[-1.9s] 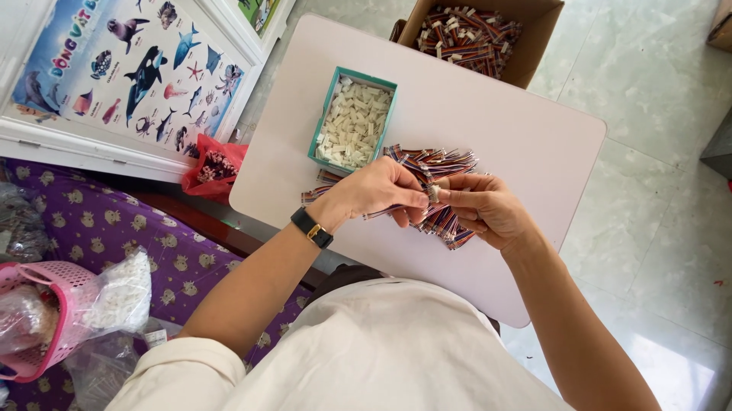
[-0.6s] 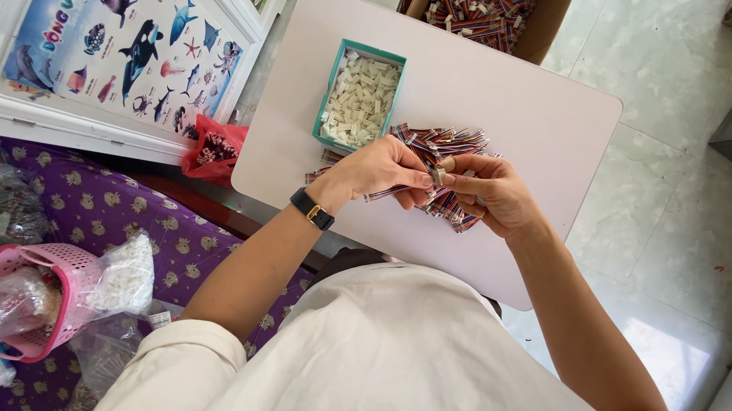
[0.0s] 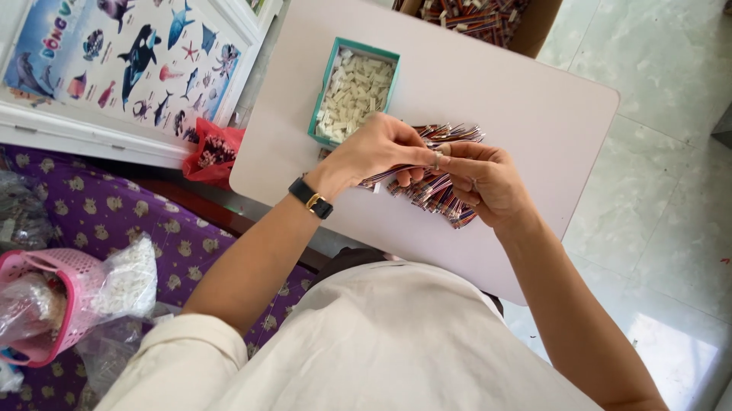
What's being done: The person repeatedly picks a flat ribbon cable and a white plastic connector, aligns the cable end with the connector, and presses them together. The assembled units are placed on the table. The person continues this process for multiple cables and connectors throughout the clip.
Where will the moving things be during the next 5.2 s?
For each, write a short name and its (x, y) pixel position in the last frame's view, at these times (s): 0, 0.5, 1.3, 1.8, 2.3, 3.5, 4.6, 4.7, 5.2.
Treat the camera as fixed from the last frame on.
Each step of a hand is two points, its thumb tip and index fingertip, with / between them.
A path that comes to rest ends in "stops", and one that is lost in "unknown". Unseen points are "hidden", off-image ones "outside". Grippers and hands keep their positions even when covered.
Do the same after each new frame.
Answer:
striped ribbon cable: (395, 172) (419, 159) (419, 165) (423, 149) (421, 150) hidden hidden hidden hidden
left hand: (431, 158)/(429, 165) (429, 165)/(425, 177) (419, 168)/(419, 175) (422, 157)/(418, 155) (424, 156)/(416, 160) (439, 160)/(437, 140) (455, 181)/(450, 184) (445, 177)/(442, 181) (468, 190)/(469, 193)
right hand: (439, 160)/(438, 153) (437, 167)/(438, 157) (427, 171)/(428, 162) (438, 155)/(438, 148) (433, 157)/(433, 149) (490, 174)/(480, 180) (471, 185)/(462, 196) (461, 192)/(461, 199) (478, 195)/(481, 198)

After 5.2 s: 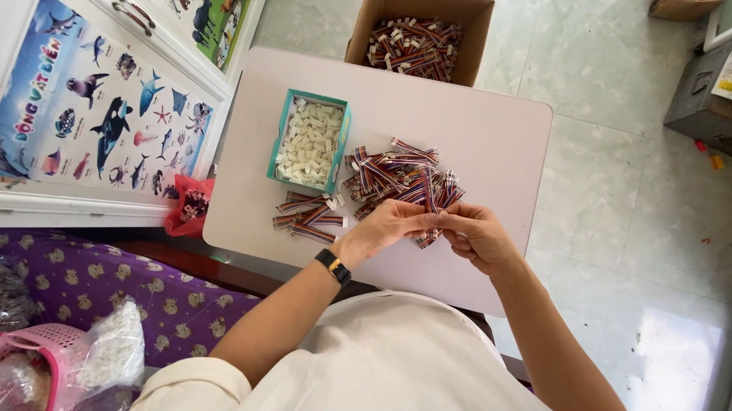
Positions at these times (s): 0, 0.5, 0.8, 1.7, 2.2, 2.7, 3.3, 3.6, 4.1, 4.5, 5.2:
striped ribbon cable: (430, 194) (422, 206) (419, 224) (393, 211) (389, 223) (367, 229) (369, 229) (369, 227) (382, 226) stops
white plastic connector: hidden hidden hidden (414, 192) (416, 210) (414, 214) (415, 211) (416, 212) (416, 212) (408, 208) (405, 210)
handful of white connectors: hidden hidden hidden (446, 217) (448, 233) (451, 231) (454, 230) hidden hidden hidden hidden
left hand: (430, 213)/(434, 216) (417, 180)/(427, 178) (431, 202)/(440, 199) (404, 200)/(411, 199) (407, 220)/(415, 223) (398, 223)/(401, 225) (404, 223)/(406, 222) (403, 221)/(408, 219) (404, 223)/(406, 225) (398, 212)/(400, 226) (393, 209)/(393, 224)
right hand: (439, 217)/(443, 220) (430, 227)/(435, 227) (448, 182)/(441, 192) (439, 197)/(419, 188) (427, 215)/(416, 206) (425, 212)/(416, 200) (427, 209)/(417, 197) (428, 210)/(419, 199) (424, 211)/(420, 204) (413, 211)/(413, 204) (412, 213)/(411, 204)

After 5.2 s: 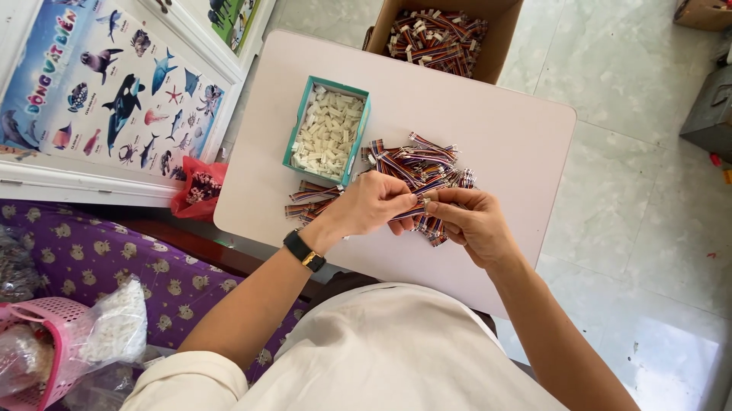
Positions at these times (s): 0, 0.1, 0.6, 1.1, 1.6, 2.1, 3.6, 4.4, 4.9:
striped ribbon cable: (399, 215) (401, 214) (407, 206) (410, 202) (342, 163) (334, 155) hidden hidden hidden
white plastic connector: (423, 203) (424, 201) (422, 200) (418, 201) (372, 158) (359, 154) hidden hidden hidden
striped ribbon cable: hidden hidden hidden hidden hidden hidden (420, 200) (400, 221) (395, 219)
handful of white connectors: hidden hidden hidden hidden hidden hidden hidden (472, 215) (452, 228)
left hand: (413, 203)/(413, 217) (413, 205)/(410, 221) (415, 204)/(414, 215) (412, 204)/(411, 213) (370, 163)/(368, 156) (408, 204)/(401, 199) (424, 188)/(433, 188) (423, 201)/(429, 202) (413, 191)/(419, 190)
right hand: (431, 207)/(430, 198) (432, 207)/(430, 197) (427, 206)/(428, 198) (423, 204)/(423, 197) (416, 220)/(430, 228) (429, 209)/(425, 218) (423, 229)/(423, 231) (458, 180)/(445, 177) (441, 186)/(435, 191)

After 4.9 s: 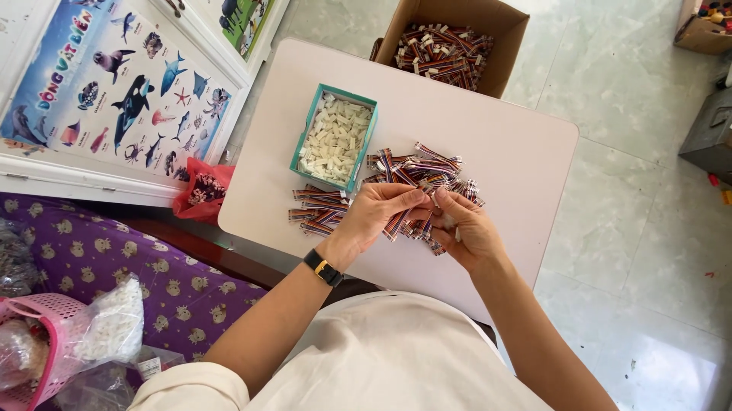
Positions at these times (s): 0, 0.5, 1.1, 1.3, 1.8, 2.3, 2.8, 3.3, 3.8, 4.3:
striped ribbon cable: (399, 221) (395, 229) (386, 223) (386, 223) (387, 223) (387, 222) (404, 221) (400, 214) (404, 213) (407, 209)
white plastic connector: (438, 196) (432, 210) (433, 213) (432, 210) (434, 213) (436, 214) (431, 208) (434, 205) (433, 206) (428, 206)
handful of white connectors: (455, 232) (461, 232) (472, 230) (471, 229) (465, 211) (466, 212) (459, 212) (464, 209) (460, 208) (456, 207)
left hand: (418, 194)/(423, 194) (426, 216)/(432, 214) (421, 221)/(423, 221) (423, 221)/(424, 220) (423, 225)/(426, 222) (426, 221)/(428, 220) (425, 217)/(423, 221) (425, 198)/(425, 209) (425, 209)/(422, 220) (417, 212)/(419, 220)
right hand: (445, 191)/(438, 196) (439, 215)/(430, 200) (444, 214)/(436, 195) (444, 212)/(437, 195) (441, 216)/(436, 202) (445, 216)/(440, 200) (432, 213)/(434, 202) (435, 207)/(436, 195) (432, 207)/(434, 195) (426, 211)/(427, 199)

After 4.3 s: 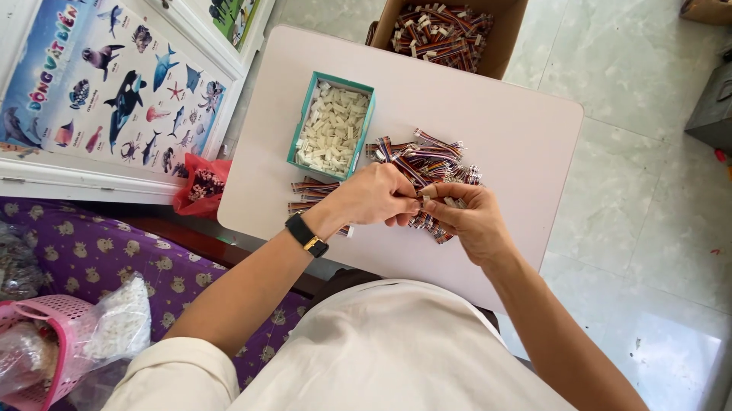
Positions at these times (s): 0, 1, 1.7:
striped ribbon cable: hidden (418, 221) (438, 222)
handful of white connectors: (453, 202) hidden (451, 235)
left hand: (412, 208)/(415, 217) (410, 208)/(405, 207) (437, 222)/(433, 222)
right hand: (422, 207)/(423, 194) (426, 215)/(426, 227) (437, 213)/(432, 227)

